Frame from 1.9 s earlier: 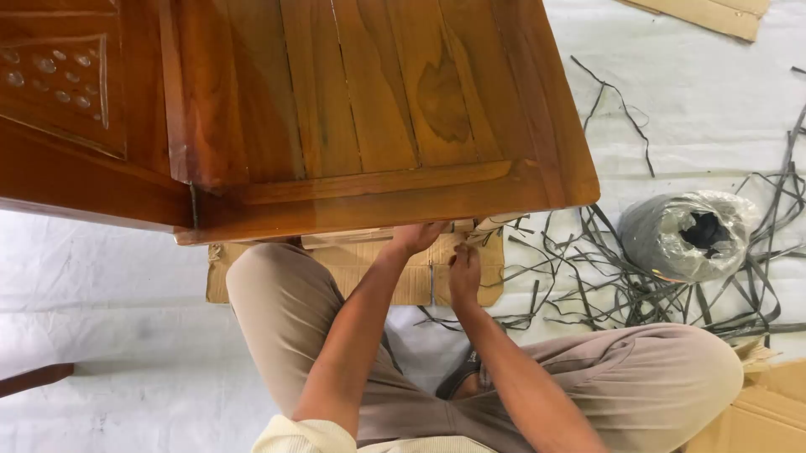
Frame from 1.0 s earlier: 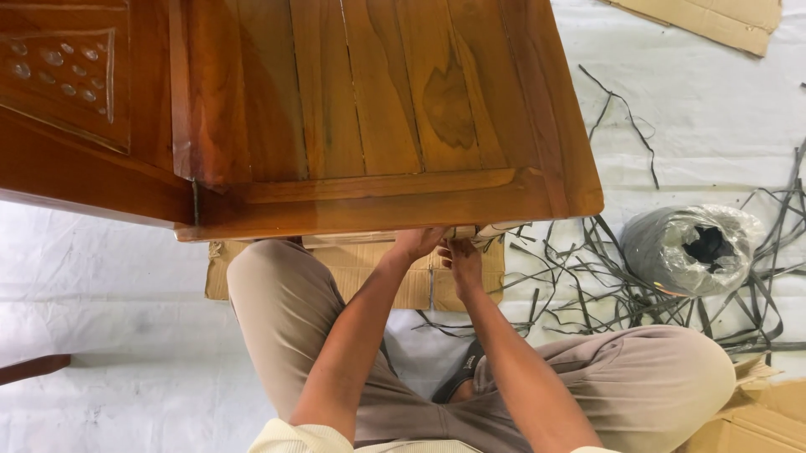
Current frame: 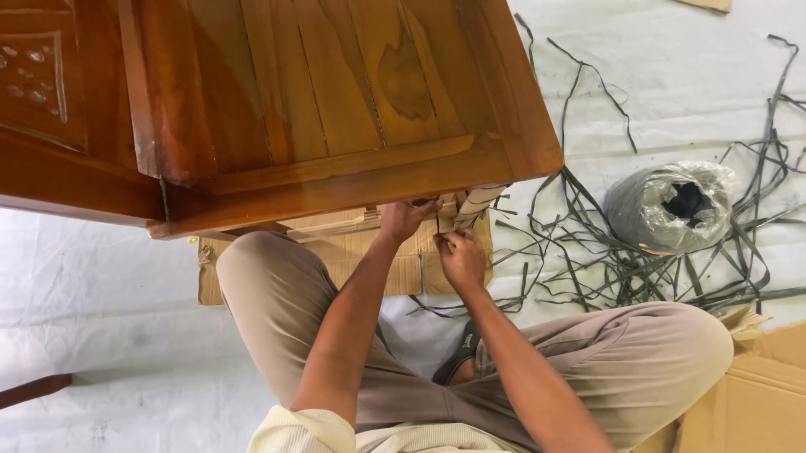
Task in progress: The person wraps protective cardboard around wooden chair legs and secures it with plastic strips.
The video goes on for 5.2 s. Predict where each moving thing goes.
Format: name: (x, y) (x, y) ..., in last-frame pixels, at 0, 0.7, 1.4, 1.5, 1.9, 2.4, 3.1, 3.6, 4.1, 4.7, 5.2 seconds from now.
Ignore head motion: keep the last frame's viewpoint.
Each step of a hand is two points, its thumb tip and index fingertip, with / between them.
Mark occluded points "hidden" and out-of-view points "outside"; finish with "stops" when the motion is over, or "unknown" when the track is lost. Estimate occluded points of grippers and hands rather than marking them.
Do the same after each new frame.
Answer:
left hand: (440, 203)/(433, 195) (443, 212)/(443, 205) (444, 216)/(443, 210) (444, 216)/(444, 212) (446, 217)/(443, 210) (442, 220)/(443, 213) (430, 203)/(438, 197) (437, 212)/(437, 207) (438, 219)/(442, 212) (438, 213)/(441, 205) (443, 210)/(441, 199)
right hand: (436, 238)/(441, 236) (445, 228)/(446, 229) (442, 229)/(445, 225) (442, 228)/(447, 224) (434, 233)/(440, 229) (424, 233)/(430, 231) (435, 220)/(439, 221) (435, 230)/(439, 228) (447, 221)/(452, 218) (441, 220)/(444, 220) (450, 214)/(447, 214)

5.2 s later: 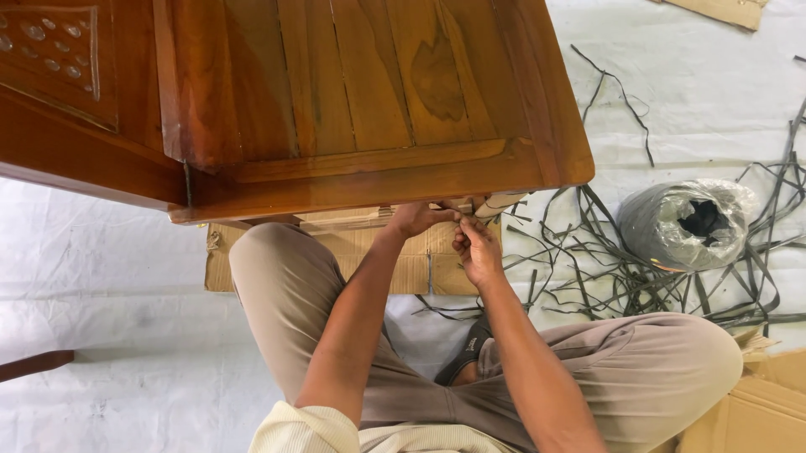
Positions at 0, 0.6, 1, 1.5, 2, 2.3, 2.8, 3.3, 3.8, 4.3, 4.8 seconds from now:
left hand: (458, 216)/(457, 204) (455, 208)/(451, 200) (445, 202)/(446, 198) (443, 194)/(443, 195) (446, 201)/(444, 195) (450, 206)/(449, 203) (449, 212)/(450, 196) (446, 214)/(447, 205) (448, 214)/(450, 206) (453, 212)/(453, 204) (447, 209)/(443, 197)
right hand: (464, 220)/(461, 220) (460, 222)/(458, 218) (458, 228)/(456, 227) (454, 232)/(456, 238) (460, 223)/(458, 218) (452, 220)/(452, 214) (454, 215)/(455, 214) (456, 215)/(460, 216) (456, 216)/(458, 211) (457, 217)/(459, 213) (454, 217)/(452, 214)

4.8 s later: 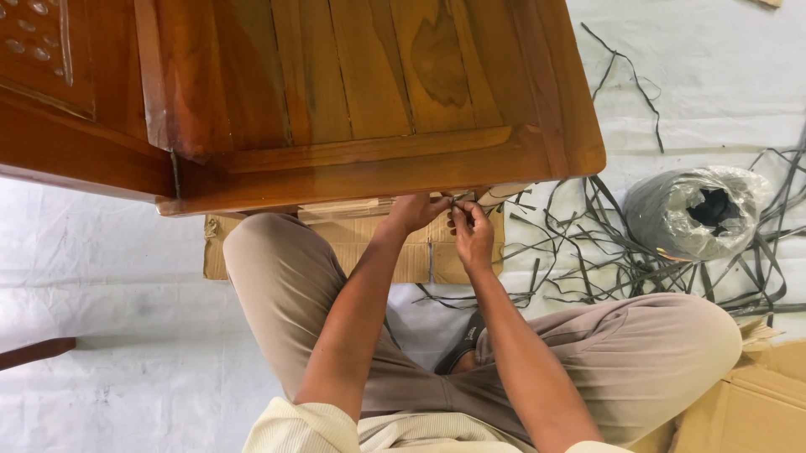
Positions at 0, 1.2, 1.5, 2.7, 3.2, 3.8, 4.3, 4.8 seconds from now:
black plastic strip: hidden hidden hidden (499, 229) (504, 222) (467, 207) (447, 215) (426, 230)
left hand: (449, 201)/(445, 189) (448, 197)/(446, 188) (449, 196)/(446, 188) (482, 227)/(484, 222) (483, 237)/(486, 229) (472, 221)/(469, 224) (446, 229)/(445, 238) (433, 247)/(430, 250)
right hand: (455, 209)/(453, 206) (456, 213)/(456, 216) (454, 215)/(456, 219) (505, 231)/(519, 228) (535, 225)/(533, 220) (478, 233)/(465, 239) (452, 221)/(448, 220) (424, 222)/(421, 223)

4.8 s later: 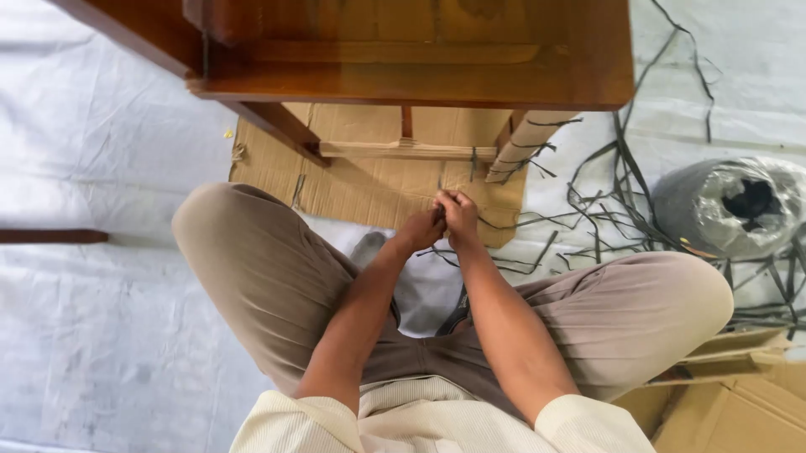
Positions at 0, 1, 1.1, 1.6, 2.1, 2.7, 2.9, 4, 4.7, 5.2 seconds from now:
black plastic strip: (441, 201) (428, 189) (428, 188) (425, 177) (425, 153) (430, 147) (436, 151) (431, 165) (423, 167) (431, 164)
left hand: (444, 220)/(441, 223) (430, 150)/(426, 135) (429, 148)/(425, 134) (428, 145)/(419, 144) (424, 149)/(421, 151) (429, 151)/(427, 151) (429, 150)/(426, 143) (427, 147)/(430, 151) (429, 148)/(426, 147) (430, 163)/(429, 157)
right hand: (440, 193)/(437, 194) (433, 169)/(431, 166) (432, 169)/(430, 166) (428, 175)/(423, 171) (438, 147)/(432, 157) (454, 120)/(443, 136) (464, 136)/(443, 149) (430, 175)/(426, 167) (422, 181)/(425, 188) (427, 175)/(432, 171)

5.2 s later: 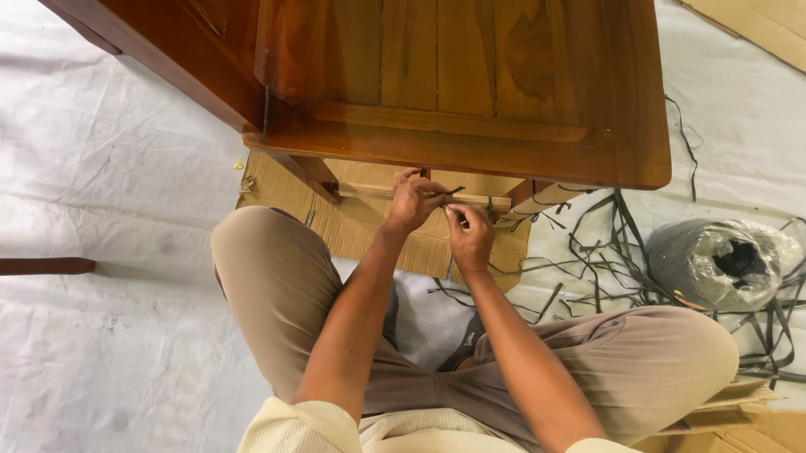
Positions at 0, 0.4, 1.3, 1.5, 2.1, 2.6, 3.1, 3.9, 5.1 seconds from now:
left hand: (446, 197)/(445, 191) (447, 202)/(445, 196) (444, 200)/(445, 195) (444, 199)/(446, 193) (448, 191)/(440, 190) (448, 196)/(447, 195) (438, 182)/(433, 178) (444, 194)/(436, 193) (440, 196)/(441, 192)
right hand: (447, 210)/(451, 207) (450, 213)/(449, 202) (451, 202)/(452, 204) (447, 205)/(450, 201) (454, 204)/(451, 205) (456, 203)/(453, 202) (452, 212)/(450, 216) (462, 203)/(459, 201) (449, 197)/(450, 202)

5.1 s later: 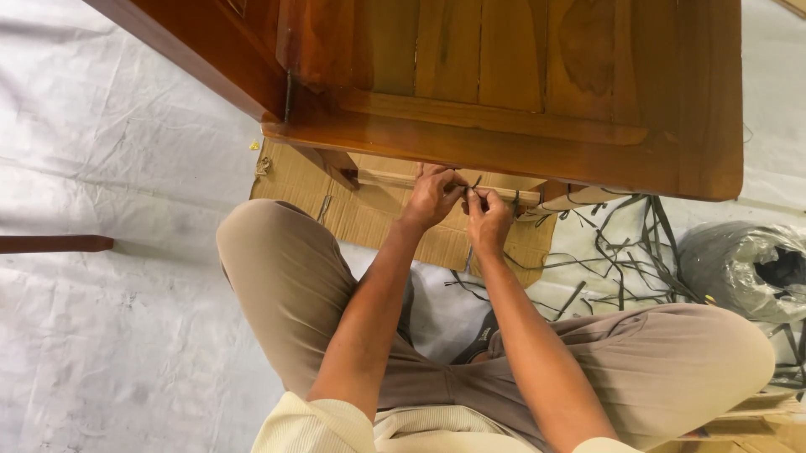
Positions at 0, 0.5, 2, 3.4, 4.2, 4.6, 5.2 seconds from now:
left hand: (461, 188)/(463, 183) (461, 187)/(460, 184) (459, 186)/(456, 180) (457, 188)/(456, 184) (455, 182)/(454, 179) (456, 183)/(456, 167) (521, 241)/(524, 237)
right hand: (471, 189)/(471, 194) (470, 187)/(473, 189) (468, 191)/(466, 189) (463, 203)/(465, 204) (451, 210)/(455, 215) (453, 222)/(457, 223) (501, 244)/(503, 247)

